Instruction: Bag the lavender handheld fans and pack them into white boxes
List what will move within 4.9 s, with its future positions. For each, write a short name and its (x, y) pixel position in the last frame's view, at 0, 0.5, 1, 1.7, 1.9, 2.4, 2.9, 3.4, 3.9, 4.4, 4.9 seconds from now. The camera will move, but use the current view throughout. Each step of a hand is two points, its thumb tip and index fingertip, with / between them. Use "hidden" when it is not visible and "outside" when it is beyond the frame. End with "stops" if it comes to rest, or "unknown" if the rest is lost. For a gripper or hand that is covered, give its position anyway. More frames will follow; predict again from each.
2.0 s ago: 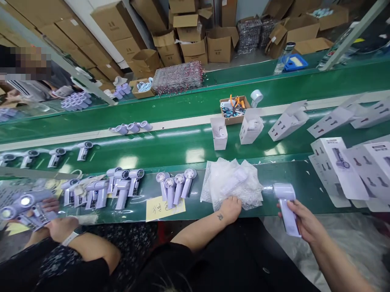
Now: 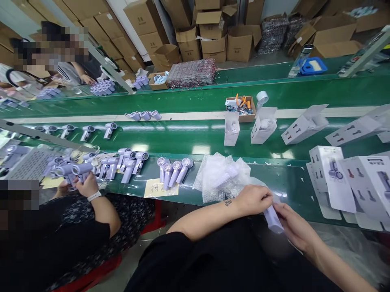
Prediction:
lavender handheld fan: (272, 217) (276, 209) (278, 184) (272, 177) stops
lavender handheld fan: (185, 169) (185, 169) (190, 167) (285, 194) (285, 190) (282, 187) (286, 187) (297, 191) (292, 199) (268, 219) (266, 213)
bubble wrap bag: (270, 201) (273, 205) (274, 181) (276, 175) stops
bubble wrap bag: hidden hidden hidden (252, 170) (265, 178) (263, 185) (258, 190) (256, 195) (236, 189) (243, 186) (246, 190)
left hand: (270, 201)/(271, 204) (256, 196)/(259, 196) (195, 171)/(192, 178) (251, 170)/(249, 170) (250, 166)/(246, 167) (250, 172)/(247, 168) (241, 182)/(238, 165) (230, 174)/(228, 178) (233, 175)/(234, 174) (244, 182)/(246, 181) (246, 193)/(251, 187)
right hand: (273, 205)/(277, 208) (275, 199)/(270, 192) (271, 183)/(276, 182) (284, 193)/(280, 190) (287, 189)/(277, 186) (276, 192)/(270, 184) (273, 196)/(276, 192) (283, 197)/(284, 191) (286, 194)/(278, 191) (274, 222)/(256, 201) (263, 208)/(256, 194)

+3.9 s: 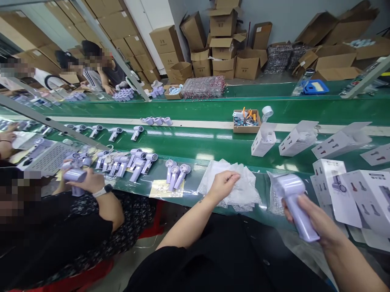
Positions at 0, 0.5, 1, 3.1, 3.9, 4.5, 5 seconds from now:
lavender handheld fan: (296, 204) (271, 220) (270, 216) (280, 189) (286, 191) stops
lavender handheld fan: (182, 175) (182, 175) (182, 175) (187, 175) (235, 196) (230, 189) (222, 203)
bubble wrap bag: (243, 188) (248, 188) (250, 192) (280, 193) (287, 193) stops
bubble wrap bag: hidden hidden hidden hidden (209, 185) (197, 179) (208, 196)
left hand: (239, 178)/(240, 177) (250, 186)/(251, 186) (251, 196)/(255, 192) (188, 176)/(185, 173) (215, 208)/(214, 204) (188, 176)/(188, 177) (212, 195)/(211, 197)
right hand: (290, 198)/(282, 197) (278, 223)/(261, 205) (267, 212)/(261, 200) (264, 189)/(271, 179) (229, 187)/(228, 188) (224, 182)/(226, 179) (216, 199)/(213, 191)

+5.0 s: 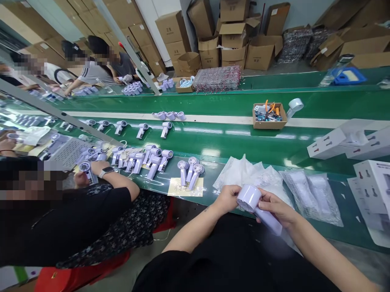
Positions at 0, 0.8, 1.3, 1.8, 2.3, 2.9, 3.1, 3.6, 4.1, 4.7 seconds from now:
lavender handheld fan: (258, 208) (305, 228) (357, 233) (376, 241) outside outside outside (361, 129) (367, 127) (345, 131)
bubble wrap bag: (239, 199) (274, 187) (315, 182) (322, 195) outside (382, 234) (375, 211) (346, 132) (356, 127) (339, 132)
white product box: hidden hidden hidden hidden outside outside outside (334, 139) (324, 140) (325, 139)
left hand: (246, 198)/(245, 201) (268, 201)/(277, 200) (319, 212)/(317, 213) (333, 218)/(330, 218) (381, 228)/(367, 213) (351, 221)/(347, 212) (339, 180)/(323, 174) (326, 130)/(308, 130) (341, 135)/(337, 127) (334, 142)/(333, 134)
right hand: (259, 205)/(249, 195) (288, 207)/(284, 198) (329, 214)/(331, 211) (340, 217)/(340, 219) outside outside outside (351, 125)/(346, 122) (335, 133)/(328, 128) (370, 131)/(359, 126)

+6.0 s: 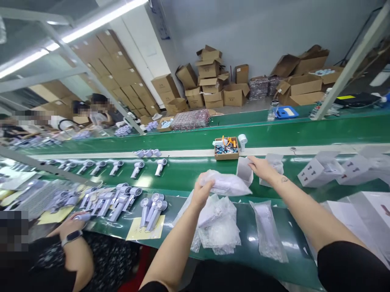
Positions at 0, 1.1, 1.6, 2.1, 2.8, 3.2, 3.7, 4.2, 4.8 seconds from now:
lavender handheld fan: (224, 183) (244, 172) (253, 168) (262, 168) stops
lavender handheld fan: (157, 214) (157, 214) (157, 214) (170, 210) (264, 264) (239, 261) (244, 265) (252, 267) (260, 230)
bubble wrap bag: (225, 184) (246, 169) (241, 166) (238, 169) hidden hidden hidden hidden hidden
bubble wrap bag: hidden hidden hidden (215, 226) (223, 225) (219, 235) (226, 221) (253, 224) (267, 215)
white product box: (245, 171) (244, 173) (252, 169) (260, 170) stops
left hand: (213, 180)/(212, 175) (244, 179)/(242, 173) (182, 197)/(184, 196) (169, 213)/(168, 220) (238, 234)/(234, 228) (226, 245)/(228, 248) (230, 235)/(232, 238) (237, 237)/(241, 241) (248, 260)/(260, 250)
right hand: (249, 164)/(244, 158) (254, 165)/(249, 160) (241, 175)/(239, 165) (227, 207)/(229, 211) (260, 257)/(264, 252) (238, 254)/(235, 244) (239, 255)/(241, 246) (250, 250)/(255, 245) (255, 228)/(260, 229)

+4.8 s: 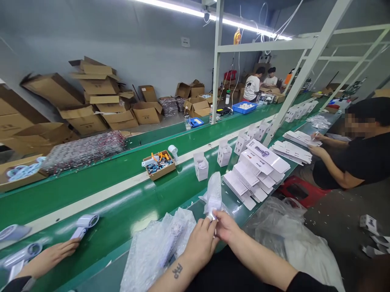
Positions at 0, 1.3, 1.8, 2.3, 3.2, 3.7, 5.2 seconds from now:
lavender handheld fan: (214, 209) hidden (186, 260) (197, 256) (211, 229) (211, 214) (231, 175)
bubble wrap bag: (213, 195) hidden (176, 223) (182, 228) (210, 229) (212, 214) (231, 175)
white product box: (237, 187) (237, 187) (237, 187) (237, 187) (237, 187) (236, 187) (231, 178)
left hand: (216, 237)/(220, 222) outside outside (194, 251)/(192, 240) (220, 245)/(210, 216) (194, 214)/(194, 218) (236, 190)/(234, 181)

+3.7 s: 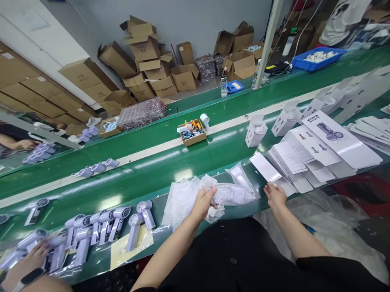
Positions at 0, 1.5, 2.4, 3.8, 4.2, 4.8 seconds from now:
lavender handheld fan: (241, 177) (241, 177) (238, 177) (232, 171) (252, 177) (230, 154)
lavender handheld fan: (232, 195) (267, 157) (240, 132) stops
bubble wrap bag: (241, 178) (241, 178) (239, 177) (233, 171) (253, 177) (230, 154)
bubble wrap bag: (233, 195) (267, 156) (239, 131) stops
white product box: (268, 170) (266, 160) (239, 132) stops
white product box: (284, 165) (284, 165) (284, 165) (242, 179) (249, 179) (228, 153)
left hand: (216, 187)/(215, 189) (267, 174)/(267, 164) (236, 181)/(236, 175) (221, 168)/(217, 167) (251, 178)/(251, 177) (205, 193)/(205, 189)
right hand: (266, 180)/(272, 184) (260, 177)/(265, 166) (276, 184)/(262, 172) (236, 184)/(245, 171) (240, 185)/(241, 172) (232, 161)/(232, 148)

